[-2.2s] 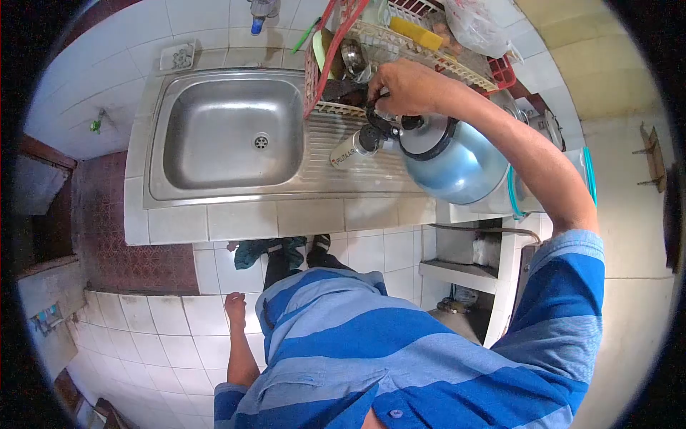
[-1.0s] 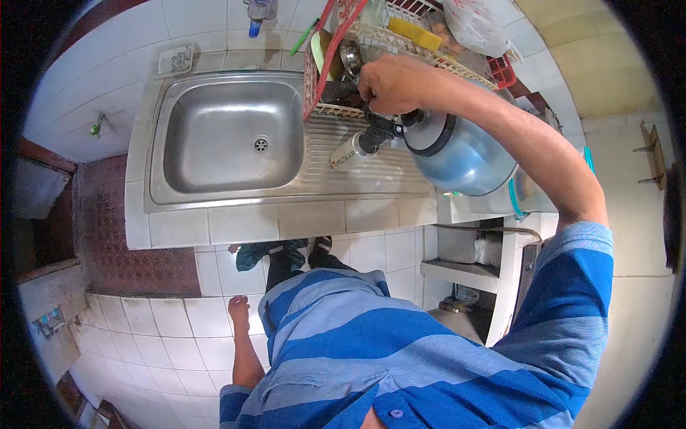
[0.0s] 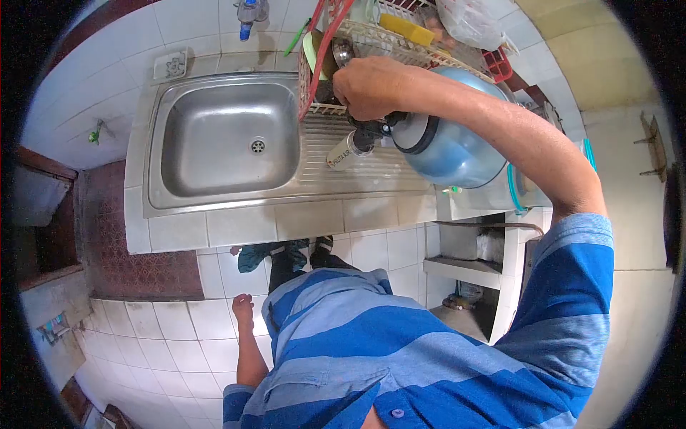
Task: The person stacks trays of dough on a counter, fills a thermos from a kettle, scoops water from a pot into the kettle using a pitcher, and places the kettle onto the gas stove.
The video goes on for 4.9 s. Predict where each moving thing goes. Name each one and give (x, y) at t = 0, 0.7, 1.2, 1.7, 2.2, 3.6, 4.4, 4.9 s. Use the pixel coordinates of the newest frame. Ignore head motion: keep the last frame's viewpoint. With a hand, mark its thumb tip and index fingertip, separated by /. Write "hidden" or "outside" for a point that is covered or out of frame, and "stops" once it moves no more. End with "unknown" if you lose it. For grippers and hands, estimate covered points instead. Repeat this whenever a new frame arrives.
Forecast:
blue metal kettle: (452, 142) (439, 177) (408, 180) (397, 180) (402, 182) stops
cream thermos bottle: (347, 151) (347, 151) (348, 151) (344, 150) (344, 149) (397, 229) (468, 258) (492, 245)
small steel kettle lid with black knob: (409, 129) (452, 153) (433, 172) (421, 175) (429, 176) (424, 181) stops
left hand: (249, 297)/(245, 295) (277, 272)/(269, 264) (351, 175)/(333, 142) (357, 166)/(342, 144) (360, 162)/(343, 143) (413, 232)/(401, 219) (473, 262)/(466, 249) (495, 248)/(490, 237)
right hand: (362, 100)/(360, 103) (452, 125)/(450, 112) (450, 165)/(452, 158) (438, 171)/(440, 165) (442, 163)/(448, 157) (457, 240)/(456, 233) (512, 219)/(514, 215) (504, 193)/(507, 183)

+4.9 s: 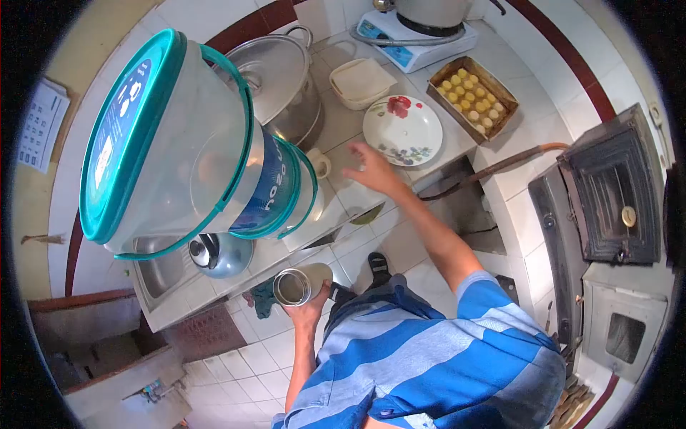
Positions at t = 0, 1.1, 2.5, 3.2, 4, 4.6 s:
cream thermos bottle: (301, 285) (362, 238) (391, 226) (395, 243) (394, 220) (398, 217)
cream thermos cap with loop handle: (318, 164) (391, 214) (404, 243) (407, 257) (415, 226) (421, 224)
left hand: (328, 282)/(300, 272) (374, 253)/(351, 230) (399, 244)/(374, 216) (401, 273)/(396, 232) (398, 238)/(377, 213) (399, 243)/(388, 211)
right hand: (345, 170)/(351, 147) (405, 198)/(399, 193) (414, 249)/(402, 212) (433, 253)/(400, 237) (426, 231)/(412, 195) (434, 226)/(420, 188)

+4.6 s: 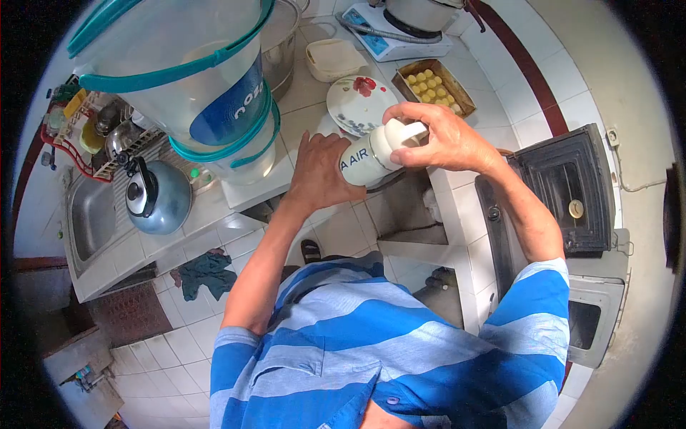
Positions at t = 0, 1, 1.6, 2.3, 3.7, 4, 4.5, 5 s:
cream thermos bottle: (359, 162) (377, 161) (377, 154) (381, 150) (371, 137) (376, 80) (356, 6) (326, 9)
cream thermos cap with loop handle: (397, 140) (415, 136) (417, 131) (419, 115) (400, 99) (398, 53) outside outside
left hand: (357, 189)/(349, 155) (382, 187)/(373, 152) (383, 179)/(366, 144) (386, 170)/(374, 144) (381, 165)/(370, 130) (379, 102)/(364, 78) (374, 114)/(362, 106) (305, 302)/(305, 304)
right hand: (403, 155)/(392, 123) (436, 157)/(405, 110) (415, 165)/(409, 105) (428, 139)/(401, 74) (402, 131)/(387, 81) (396, 70)/(392, 43) outside outside

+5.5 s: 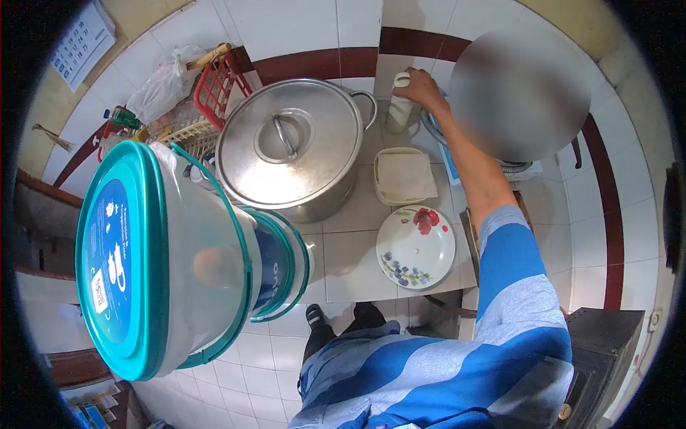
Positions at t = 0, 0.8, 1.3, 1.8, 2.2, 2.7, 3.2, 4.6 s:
small steel kettle lid with black knob: (183, 255) (183, 255) (183, 255) (183, 255) (183, 255) (183, 255) (183, 255) (160, 247)
left hand: (295, 392)/(295, 392) (232, 418)/(234, 418) outside (198, 398)/(201, 400) (157, 338)/(162, 334) (154, 329)/(158, 327) (161, 276)/(159, 260) (165, 262)/(161, 240)
right hand: (395, 92)/(406, 76) (358, 361)/(360, 356) outside (316, 407)/(320, 406) (211, 353)/(212, 351) (183, 352)/(185, 345) (178, 296)/(181, 291) (152, 249)/(155, 235)

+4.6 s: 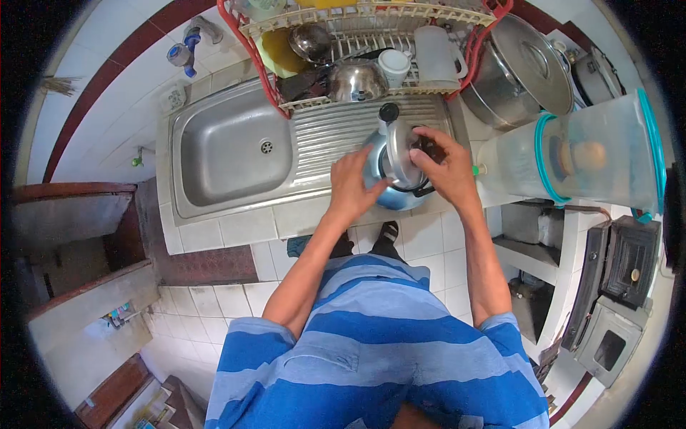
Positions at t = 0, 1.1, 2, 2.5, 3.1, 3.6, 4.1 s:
small steel kettle lid with black knob: (403, 154) (328, 160) stops
translucent plastic pitcher: (436, 56) (436, 56) (436, 56) (436, 55) (444, 49) (446, 71) (492, 243)
left hand: (386, 181)/(371, 149) (314, 166)/(312, 167) (294, 180)/(279, 169) (278, 221)/(269, 215) (280, 199)/(272, 189) (291, 158)/(284, 145) (443, 76)/(438, 58)
right hand: (413, 155)/(418, 132) (379, 229)/(377, 214) (449, 143)/(447, 131) (458, 73)/(456, 72) (456, 68)/(459, 67) (473, 67)/(480, 66) (519, 251)/(516, 247)

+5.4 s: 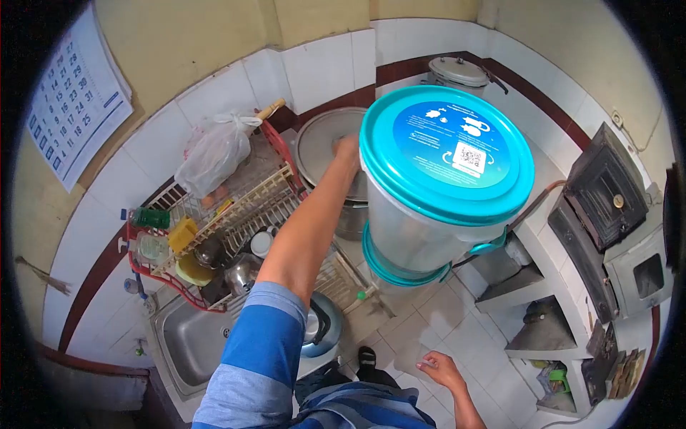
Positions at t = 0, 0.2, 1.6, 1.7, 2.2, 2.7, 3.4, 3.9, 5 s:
translucent plastic pitcher: (413, 360) (409, 361) (297, 158) (321, 152) (374, 173) (342, 176) (311, 161) (282, 318) (293, 368)
large steel pot lid: (334, 150) (338, 130) (133, 339) (134, 349) (138, 378) (143, 383) (147, 375) (154, 370) (175, 381)
left hand: (363, 133)/(363, 134) (362, 117)/(359, 121) (126, 362)/(134, 361) (128, 374)/(137, 373) (135, 392)/(141, 396) (141, 400)/(147, 403) (139, 396)/(146, 396) (147, 392)/(153, 392) (170, 397)/(176, 398)
right hand: (417, 366)/(425, 361) (413, 367)/(422, 360) (301, 158)/(320, 152) (323, 155)/(336, 146) (347, 178)/(351, 173) (347, 159)/(360, 159) (331, 129)/(338, 138) (329, 291)/(329, 292) (308, 340)/(325, 335)

